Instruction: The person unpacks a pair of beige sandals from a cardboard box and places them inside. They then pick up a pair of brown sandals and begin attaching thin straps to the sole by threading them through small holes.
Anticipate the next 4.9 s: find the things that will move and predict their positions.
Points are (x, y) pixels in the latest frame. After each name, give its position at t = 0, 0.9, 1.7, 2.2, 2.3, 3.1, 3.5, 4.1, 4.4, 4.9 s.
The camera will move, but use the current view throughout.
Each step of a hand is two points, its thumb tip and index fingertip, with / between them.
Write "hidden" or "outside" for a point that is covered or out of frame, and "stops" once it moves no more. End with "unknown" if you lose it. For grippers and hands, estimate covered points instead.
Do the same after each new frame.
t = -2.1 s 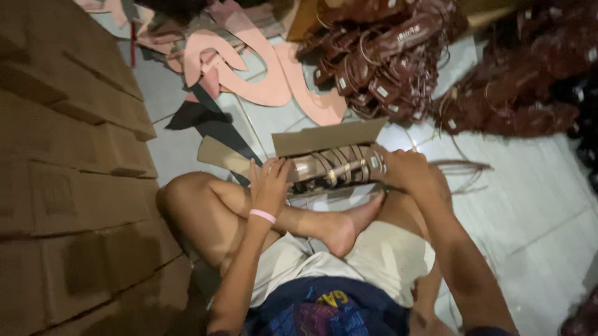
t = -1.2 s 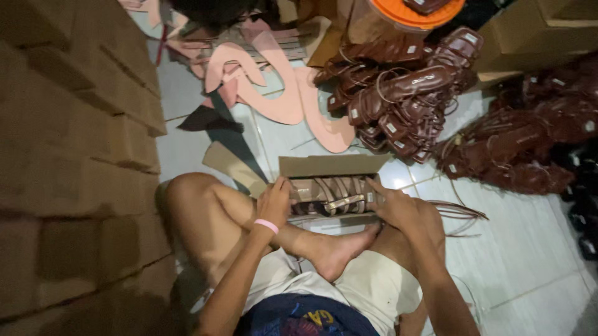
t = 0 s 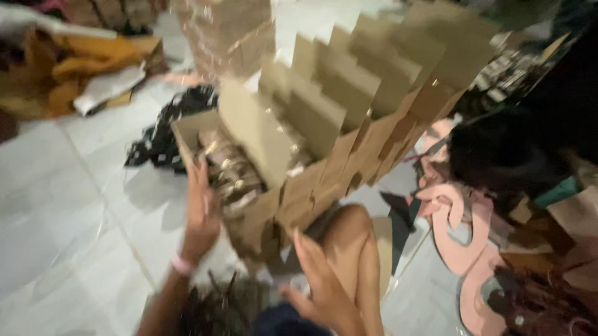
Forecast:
left hand: (210, 190)/(188, 152) outside outside outside outside outside outside outside outside outside
right hand: (286, 291)/(302, 237) outside outside outside outside outside outside outside outside outside

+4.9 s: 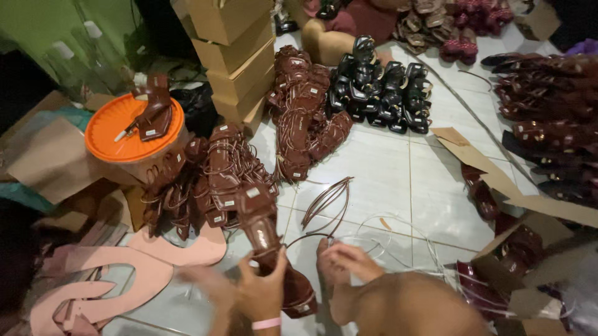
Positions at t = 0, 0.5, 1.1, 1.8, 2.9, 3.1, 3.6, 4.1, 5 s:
brown strappy sandal: (258, 219) (288, 247) (296, 229) stops
brown strappy sandal: (285, 275) (308, 301) (309, 285) stops
tied bundle of brown straps: (272, 131) (272, 131) (272, 131) (272, 131) (296, 146) (293, 146) (284, 154) (305, 195) (324, 183)
loose bunch of thin brown straps: (326, 199) (326, 199) (326, 199) (341, 207) (342, 220) stops
thin brown strap: hidden hidden hidden hidden hidden hidden hidden (338, 245) (365, 248)
thin brown strap: (308, 236) (308, 236) (350, 232) (374, 230) (367, 224) (367, 224) hidden hidden hidden
left hand: (283, 254)/(252, 255) (303, 282)/(288, 264) (324, 249)/(317, 240) (336, 221)/(334, 212) (293, 152)/(287, 150) (293, 149)/(280, 146) (289, 157)/(280, 150) (308, 198)/(305, 191) (328, 208)/(317, 195)
right hand: (334, 256)/(327, 255) (346, 246)/(353, 237) (352, 235)/(352, 226) (385, 243)/(380, 237) (351, 269)/(350, 257) (351, 269)/(349, 259) (362, 252)/(361, 240) (349, 252)/(342, 247) (369, 270)/(365, 272)

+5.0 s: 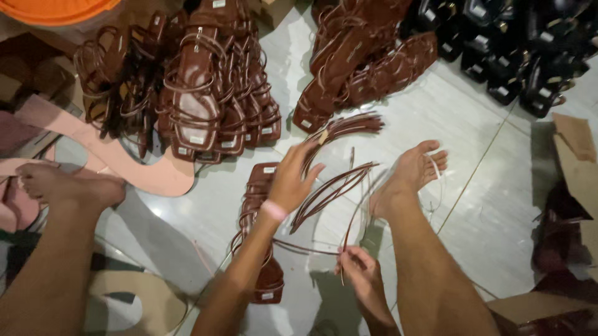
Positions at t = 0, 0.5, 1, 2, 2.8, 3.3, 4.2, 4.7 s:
brown strappy sandal: (261, 191) (270, 213) (279, 217) (279, 224) (281, 221) stops
brown strappy sandal: (264, 266) (273, 271) (258, 290) (212, 299) stops
tied bundle of brown straps: (325, 135) (331, 147) stops
thin brown strap: (351, 229) (355, 194) (313, 210) (281, 179) (289, 243) (281, 245) (290, 243) (295, 249)
left hand: (320, 169)/(312, 145) (294, 291)/(241, 259) (240, 322)/(231, 288) (262, 248)/(267, 236) (273, 236)/(271, 232) (270, 233)/(270, 231) (271, 241)/(272, 238) (272, 234)/(274, 233)
right hand: (344, 258)/(339, 255) (315, 230)/(315, 229) (297, 222)/(298, 223) (273, 212)/(275, 204) (285, 226)/(280, 226) (287, 249)/(283, 240) (298, 251)/(289, 247) (300, 254)/(292, 254)

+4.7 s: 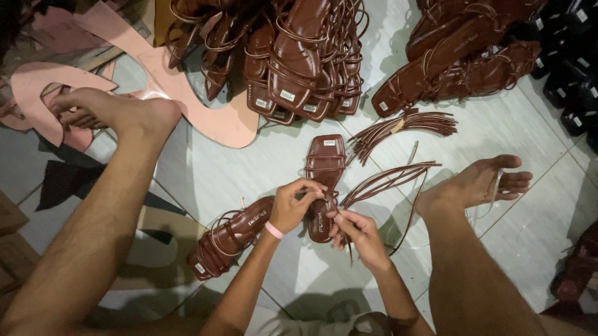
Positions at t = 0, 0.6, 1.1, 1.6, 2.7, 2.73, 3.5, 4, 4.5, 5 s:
brown strappy sandal: (324, 183) (316, 181) (314, 182) (312, 180) (308, 175) (308, 175) (309, 177) (312, 183) (313, 194) (313, 200)
thin brown strap: (336, 213) (346, 206) (338, 209) (340, 211) (314, 202) (315, 202) (320, 198) (317, 200) (337, 211) (347, 236)
left hand: (320, 192)/(321, 192) (321, 190)/(319, 189) (317, 199)/(318, 194) (311, 184)/(310, 183) (315, 189)/(313, 191) (316, 189)/(313, 191) (314, 190)/(313, 188) (315, 194)/(317, 194) (316, 198)/(318, 201) (315, 202)/(318, 202)
right hand: (338, 219)/(327, 217) (353, 241)/(349, 234) (346, 237)/(340, 223) (354, 242)/(349, 234) (307, 207)/(300, 203) (306, 206)/(301, 202) (313, 203)/(315, 202) (323, 200)/(324, 189) (352, 221)/(351, 222) (372, 261)/(369, 263)

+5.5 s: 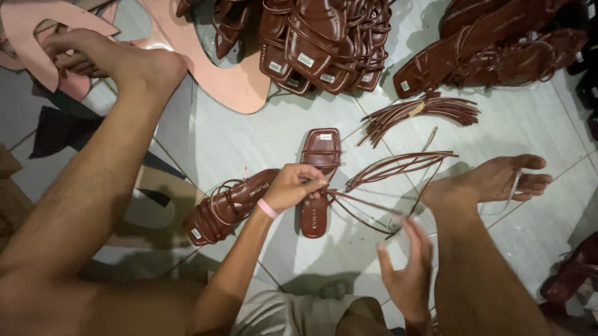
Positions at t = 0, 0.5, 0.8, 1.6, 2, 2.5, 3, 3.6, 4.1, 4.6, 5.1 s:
brown strappy sandal: (318, 180) (316, 180) (313, 182) (315, 188) (313, 189) stops
thin brown strap: (360, 207) (326, 192) (325, 196) (317, 196) (314, 197) (312, 195) (319, 200) (340, 213) (347, 205) stops
left hand: (324, 184)/(324, 185) (323, 183)/(323, 187) (322, 185)/(322, 187) (316, 202)/(315, 182) (312, 201)/(317, 185) (312, 200)/(316, 187) (311, 200)/(313, 191) (315, 207)/(316, 190) (314, 203)/(317, 193) (318, 206)/(321, 191) (320, 211)/(323, 195)
right hand: (379, 247)/(394, 226) (332, 200)/(333, 189) (333, 206)/(333, 199) (327, 209)/(322, 194) (322, 209)/(317, 195) (320, 208)/(317, 194) (326, 212)/(323, 206) (332, 226)/(337, 220) (357, 206)/(350, 200) (362, 218)/(357, 206) (361, 210)/(355, 196)

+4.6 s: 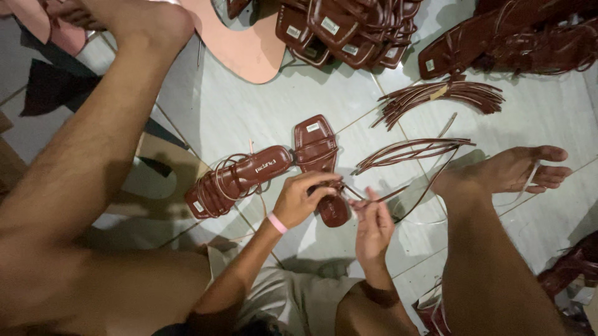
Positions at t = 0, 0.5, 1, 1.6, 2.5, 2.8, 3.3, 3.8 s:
thin brown strap: (363, 198) (363, 193) (362, 194) (359, 200) (351, 188) (355, 192) (345, 190) (343, 190)
right hand: (375, 204)/(370, 191) (375, 196)/(369, 180) (347, 192)/(346, 180) (347, 195)/(343, 188) (384, 193)/(385, 178) (387, 196)/(393, 184) (355, 192)/(354, 184) (351, 194)/(349, 184)

